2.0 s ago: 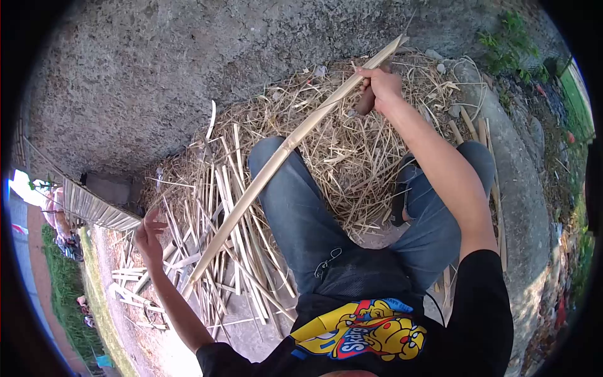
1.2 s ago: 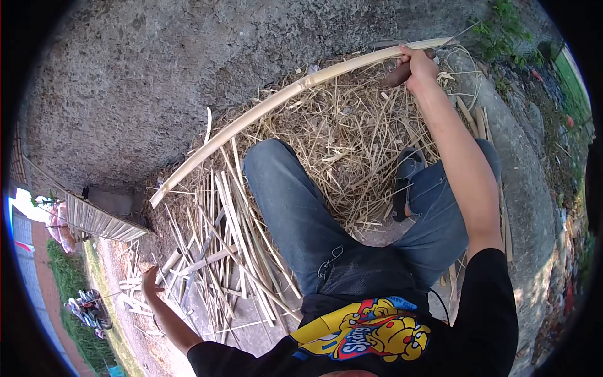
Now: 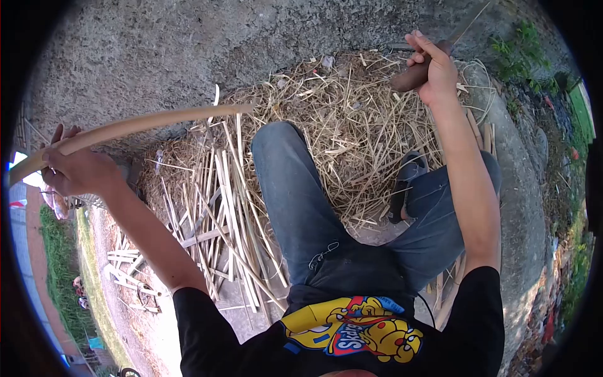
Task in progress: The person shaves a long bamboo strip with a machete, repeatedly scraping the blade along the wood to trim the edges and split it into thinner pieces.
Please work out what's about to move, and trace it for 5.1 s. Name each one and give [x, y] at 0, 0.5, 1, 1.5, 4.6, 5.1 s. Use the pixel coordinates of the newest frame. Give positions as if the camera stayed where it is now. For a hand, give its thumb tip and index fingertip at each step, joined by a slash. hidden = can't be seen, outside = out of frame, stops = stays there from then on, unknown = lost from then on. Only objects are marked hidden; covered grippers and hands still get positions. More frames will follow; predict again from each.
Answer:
machete with a brown wooden handle: [447, 45] [353, 73] [370, 97] [331, 96] hidden hidden
long wide bamboo strip: [94, 137] [226, 156] [199, 169] [178, 132] hidden hidden
left hand: [49, 148]/[52, 145] [243, 137]/[249, 127] [266, 139]/[272, 128] [146, 143]/[190, 126] unknown
right hand: [418, 31]/[415, 34] [327, 95]/[341, 101] [338, 106]/[351, 110] [317, 114]/[329, 124] unknown

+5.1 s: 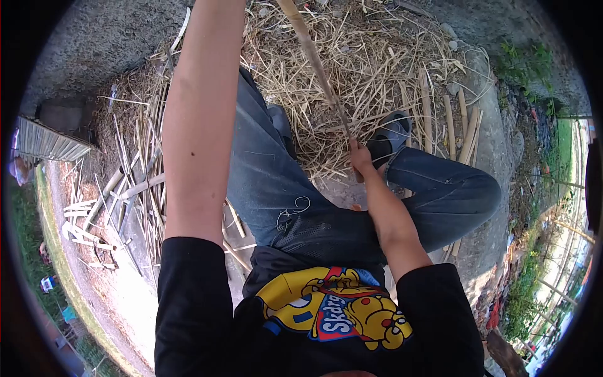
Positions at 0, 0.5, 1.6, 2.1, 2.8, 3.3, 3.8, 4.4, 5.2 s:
machete with a brown wooden handle: hidden hidden [265, 51] [255, 50] [397, 47] [377, 48] [356, 49] [394, 29] [361, 60]
long wide bamboo strip: hidden hidden [136, 109] [160, 119] [145, 128] [146, 138] [64, 134] outside outside

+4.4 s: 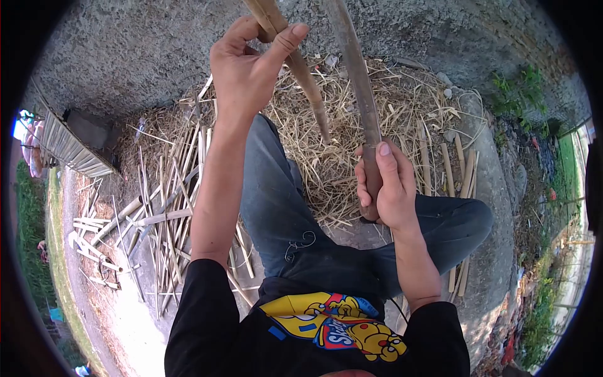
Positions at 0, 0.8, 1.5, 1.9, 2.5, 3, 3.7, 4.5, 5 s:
machete with a brown wooden handle: [364, 94] [346, 119] [407, 106] [362, 105] [343, 141] [323, 125] [343, 125] [341, 92] [329, 138]
long wide bamboo strip: [281, 36] [305, 53] [309, 62] [293, 58] [281, 71] [285, 75] [288, 76] [295, 69] [280, 63]
left hand: [301, 26]/[290, 26] [330, 24]/[314, 33] [323, 20]/[312, 28] [310, 22]/[298, 34] [284, 27]/[273, 48] [289, 27]/[285, 41] [291, 32]/[283, 51] [292, 12]/[282, 37] [263, 7]/[260, 34]
right hand: [384, 138]/[359, 154] [366, 147]/[352, 170] [404, 140]/[359, 144] [382, 140]/[348, 156] [363, 154]/[343, 174] [340, 149]/[326, 172] [367, 135]/[343, 158] [352, 115]/[331, 137] [335, 144]/[330, 160]

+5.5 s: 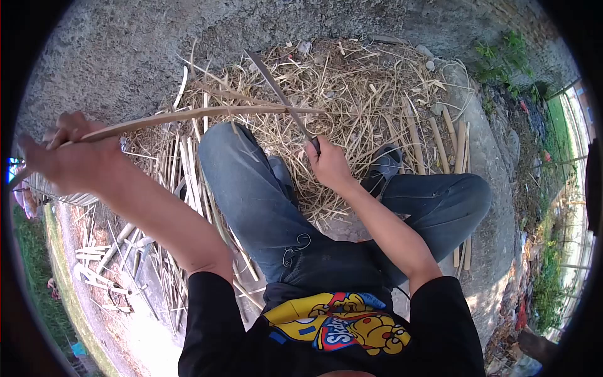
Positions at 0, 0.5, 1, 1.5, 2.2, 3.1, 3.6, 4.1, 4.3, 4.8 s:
machete with a brown wooden handle: [285, 102] [282, 91] [197, 129] [322, 103] [396, 127] [226, 107] [393, 113] [473, 99] [539, 161] [468, 223]
long wide bamboo strip: [151, 122] [147, 149] [173, 143] [167, 138] [128, 145] [146, 153] [113, 161] [91, 211] hidden hidden
left hand: [38, 117]/[64, 133] [31, 211]/[46, 225] [56, 172]/[72, 189] [63, 199]/[73, 211] [58, 254]/[66, 261] [56, 238]/[67, 241] [53, 294]/[60, 294] [108, 295]/[108, 285] [185, 265]/[198, 259] [215, 203]/[222, 201]
right hand: [304, 141]/[313, 147] [302, 138]/[311, 145] [261, 171]/[275, 154] [334, 124]/[334, 139] [401, 118]/[401, 132] [269, 149]/[289, 148] [390, 109]/[393, 122] [479, 113]/[463, 118] [516, 174]/[507, 175] [455, 231]/[457, 234]

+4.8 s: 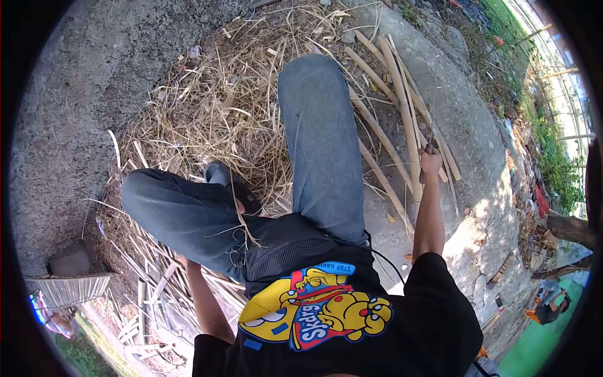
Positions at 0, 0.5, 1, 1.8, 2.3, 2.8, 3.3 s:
machete with a brown wooden handle: [432, 134] [431, 148] [430, 146] [424, 145] [407, 41] [175, 67] [158, 93]
long narrow bamboo strip: [426, 118] [426, 118] [426, 118] [429, 96] outside [168, 50] [85, 134]
left hand: [179, 232]/[186, 227] [204, 243]/[209, 242] [212, 237]/[215, 235] [167, 225]/[162, 221] [89, 169]/[87, 156] [33, 136]/[53, 93] [25, 199]/[24, 179]
right hand: [421, 148]/[426, 149] [423, 161]/[426, 160] [419, 167]/[421, 165] [415, 167]/[421, 174] [434, 90]/[443, 85] [273, 41]/[220, 11] [232, 67]/[187, 46]

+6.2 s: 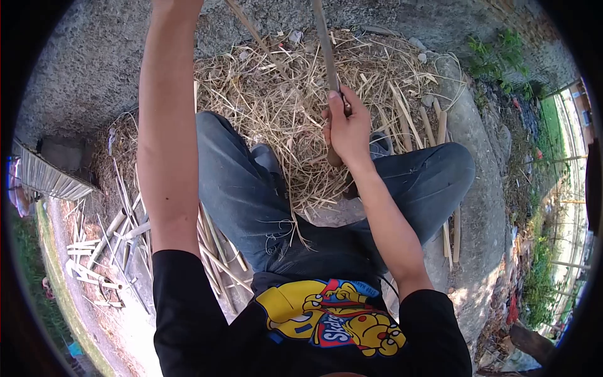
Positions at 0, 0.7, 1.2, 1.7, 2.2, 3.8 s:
machete with a brown wooden handle: [330, 66] [332, 85] [335, 87] [339, 85] [303, 105] [304, 114]
long narrow bamboo strip: [240, 17] [245, 63] [288, 75] [283, 73] [281, 69] [280, 64]
right hand: [329, 95]/[328, 89] [336, 112]/[337, 100] [338, 108]/[337, 96] [341, 105]/[339, 97] [309, 132]/[313, 123] [317, 140]/[316, 145]

